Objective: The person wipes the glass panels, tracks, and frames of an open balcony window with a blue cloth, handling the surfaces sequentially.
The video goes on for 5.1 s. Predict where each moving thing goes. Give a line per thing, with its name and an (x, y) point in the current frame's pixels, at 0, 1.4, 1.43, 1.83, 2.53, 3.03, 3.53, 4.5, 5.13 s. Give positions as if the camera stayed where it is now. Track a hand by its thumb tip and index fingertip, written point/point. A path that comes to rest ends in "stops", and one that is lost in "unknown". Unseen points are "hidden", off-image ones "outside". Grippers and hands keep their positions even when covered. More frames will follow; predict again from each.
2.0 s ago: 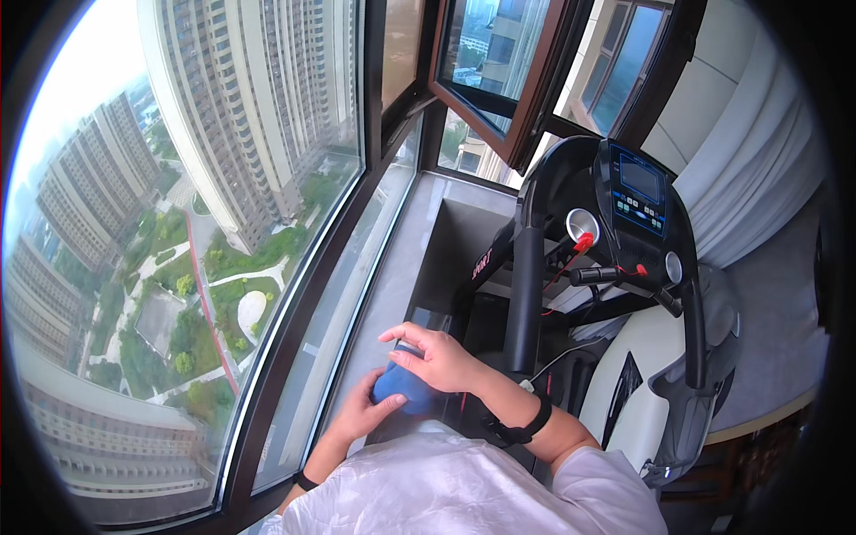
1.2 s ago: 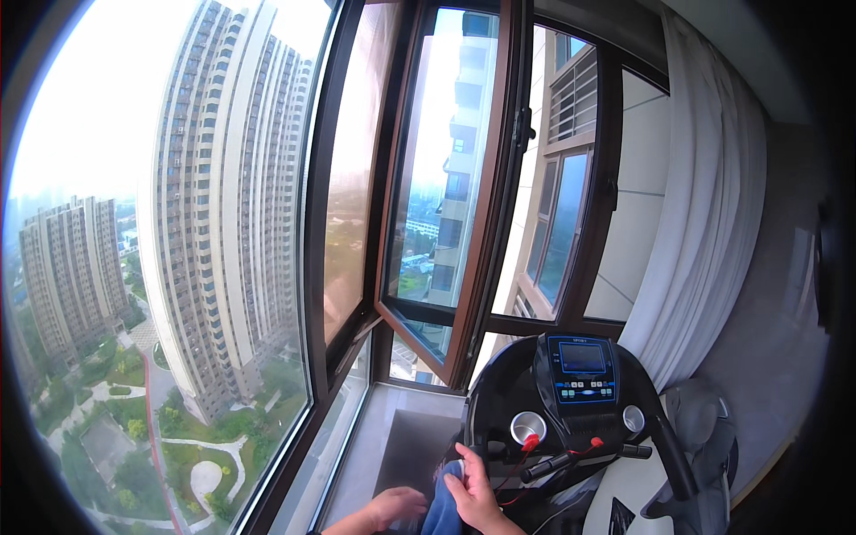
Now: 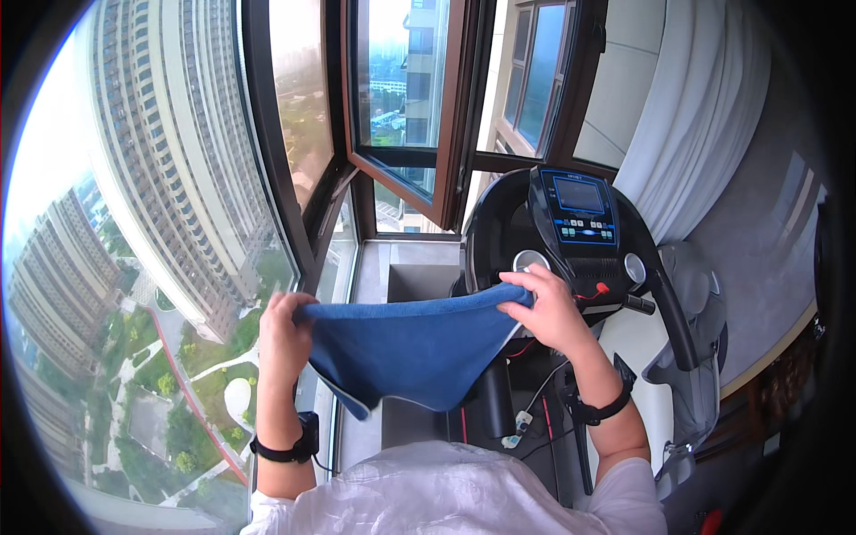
blue cloth with gray trim: (405, 348) (431, 177) (431, 174) (430, 97) outside outside (345, 33) outside outside
brown-framed window sash: (401, 87) (401, 87) (401, 87) (401, 87) (426, 63) (423, 34) (418, 33) (443, 2) outside
left hand: (309, 319)/(310, 300) (454, 166)/(444, 142) (456, 164)/(448, 139) (461, 94)/(457, 68) outside outside (363, 13)/(344, 3) outside outside
right hand: (503, 307)/(506, 276) (472, 383)/(498, 345) (473, 384)/(498, 346) (489, 148)/(509, 127) (448, 129)/(480, 112) (439, 136)/(467, 116) (449, 136)/(476, 117) (451, 136)/(495, 120) outside

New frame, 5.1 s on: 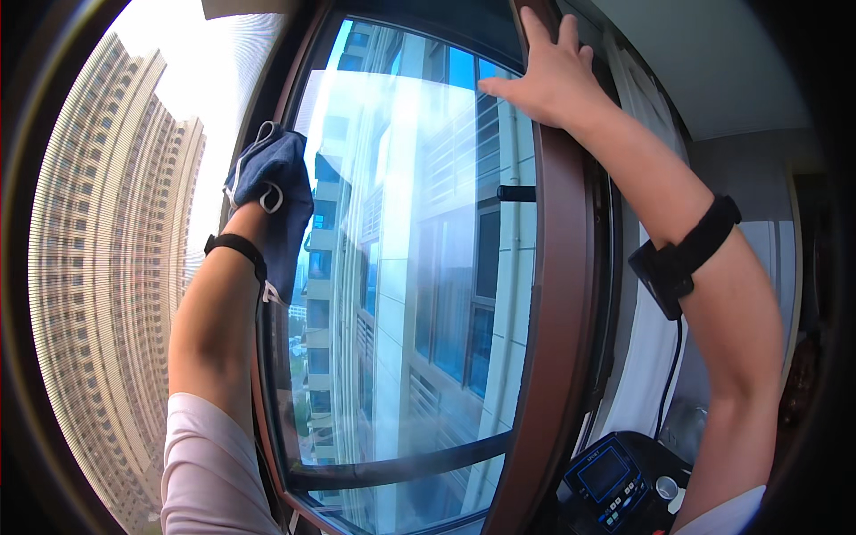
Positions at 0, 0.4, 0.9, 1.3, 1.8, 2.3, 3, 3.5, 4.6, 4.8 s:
blue cloth with gray trim: (276, 187) (496, 81) (296, 144) (346, 105) (400, 61) (259, 220) (316, 270) (440, 396) outside outside
brown-framed window sash: (408, 261) (440, 270) (416, 263) (406, 257) (424, 253) (410, 269) (411, 304) (402, 265) (408, 419) (408, 447)
left hand: (300, 146)/(296, 145) (498, 70)/(494, 65) (333, 104)/(327, 97) (370, 75)/(367, 83) (437, 66)/(429, 50) (277, 183)/(267, 175) (339, 253)/(335, 221) (419, 379)/(406, 331) outside/(496, 516) outside
right hand: (495, 82)/(531, 23) (520, 74)/(521, 51) (528, 83)/(539, 61) (515, 87)/(537, 39) (505, 75)/(533, 46) (525, 47)/(553, 17) (490, 72)/(545, 34) (518, 242)/(559, 156) (609, 329)/(563, 297) (615, 337)/(561, 312)

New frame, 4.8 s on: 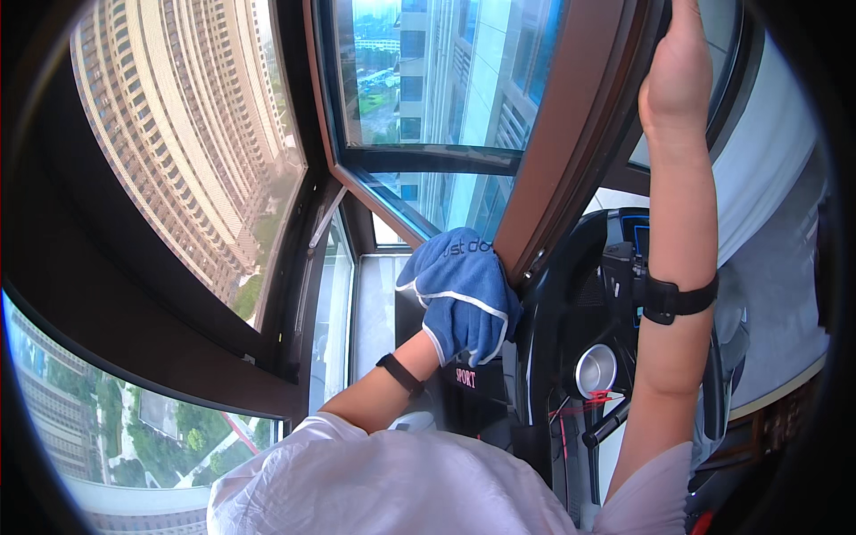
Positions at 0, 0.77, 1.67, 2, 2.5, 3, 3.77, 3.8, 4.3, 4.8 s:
blue cloth with gray trim: (460, 288) (468, 228) (403, 264) (409, 222) (376, 201) (316, 127) (352, 10) (341, 5) (402, 155) outside
brown-framed window sash: (441, 80) (412, 67) (413, 84) (406, 71) (373, 44) (384, 47) outside outside outside outside
left hand: (491, 294)/(500, 270) (473, 237)/(471, 202) (389, 240)/(390, 227) (415, 199)/(406, 176) (409, 185)/(397, 160) (346, 107)/(335, 85) outside outside (439, 138)/(425, 96) outside

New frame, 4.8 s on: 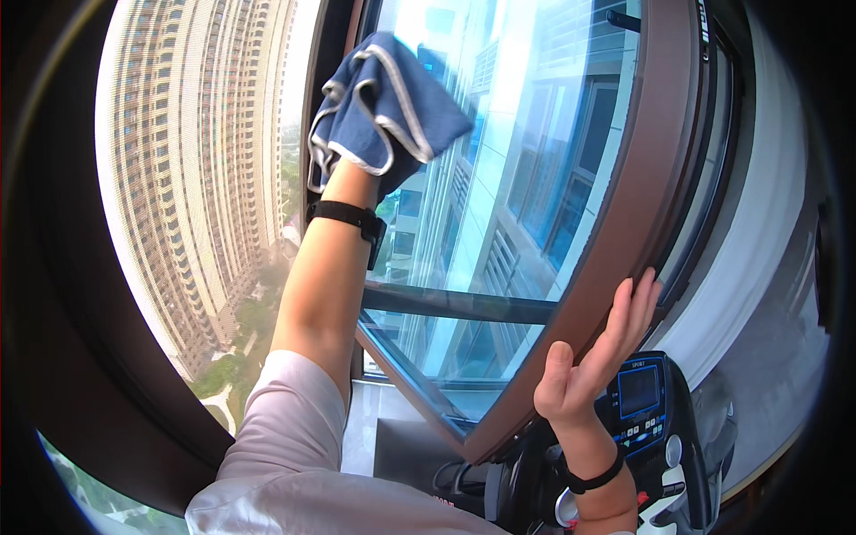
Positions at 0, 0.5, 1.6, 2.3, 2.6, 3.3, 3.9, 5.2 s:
blue cloth with gray trim: (381, 114) (447, 167) (369, 99) (363, 339) (436, 426) (401, 391) (455, 513) (386, 502)
brown-framed window sash: (495, 154) (524, 145) hidden (469, 257) (470, 287) (464, 294) (443, 326) (245, 340)
left hand: (389, 105)/(373, 81) (455, 151)/(445, 116) (385, 81)/(378, 60) (383, 323)/(383, 311) (460, 422)/(456, 401) (439, 378)/(431, 362) (489, 514)/(494, 504) (416, 534)/(425, 513)

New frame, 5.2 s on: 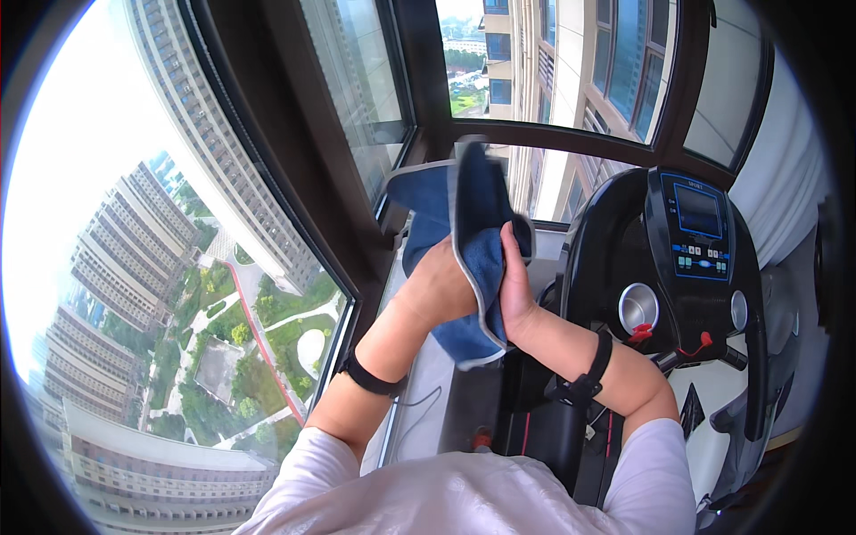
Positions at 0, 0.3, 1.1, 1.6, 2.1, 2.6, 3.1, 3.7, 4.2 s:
blue cloth with gray trim: (461, 241) (451, 258) (232, 363) (242, 373) (265, 398) (387, 274) (389, 92) (411, 226) (454, 142)
left hand: (487, 286)/(496, 261) (432, 358)/(438, 320) (363, 461)/(371, 422) (482, 469)/(487, 433) (450, 460)/(451, 437) (431, 433)/(431, 412) (402, 336)/(405, 313) (431, 198)/(389, 171) (455, 196)/(419, 164)
right hand: (508, 221)/(453, 232) (467, 217)/(442, 220) (282, 386)/(282, 342) (304, 422)/(310, 373) (302, 422)/(311, 361) (336, 299)/(347, 248) (356, 105)/(364, 65) (385, 247)/(379, 224) (422, 158)/(421, 147)

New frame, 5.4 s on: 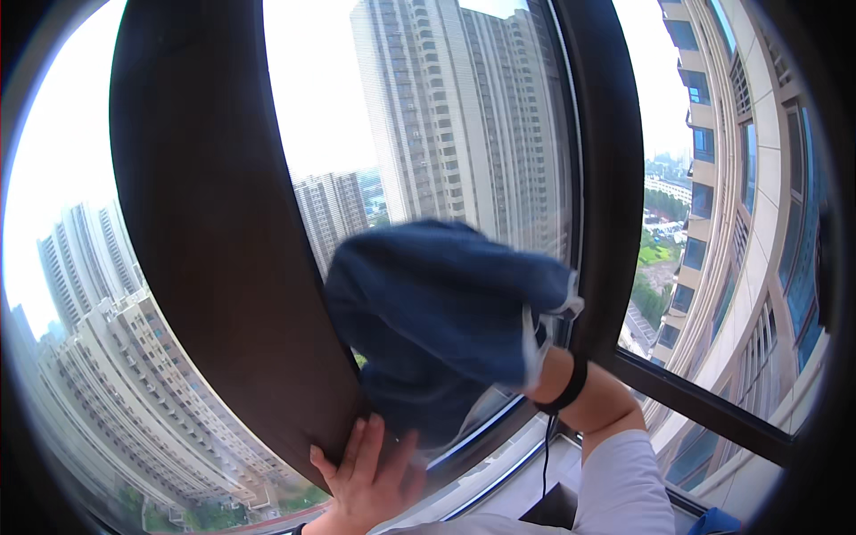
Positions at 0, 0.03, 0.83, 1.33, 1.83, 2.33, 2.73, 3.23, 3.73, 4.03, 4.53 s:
blue cloth with gray trim: (441, 314) (433, 294) (412, 158) outside outside outside (512, 172) (522, 403) (578, 380) (738, 214) (670, 355)
left hand: (420, 465)/(405, 434) (417, 463)/(403, 431) (412, 425)/(406, 395) (442, 424)/(439, 390) (449, 422)/(444, 390) (431, 409)/(427, 380) (438, 421)/(426, 392) (426, 429)/(418, 405) (524, 485)/(540, 460) (619, 445)/(632, 407) (629, 363)/(636, 326)
right hand: (471, 315)/(468, 292) (468, 299)/(465, 274) (393, 136)/(391, 90) outside outside outside (479, 192)/(486, 140) (545, 378)/(520, 354) (567, 354)/(574, 354) (698, 217)/(705, 182) (666, 354)/(661, 336)

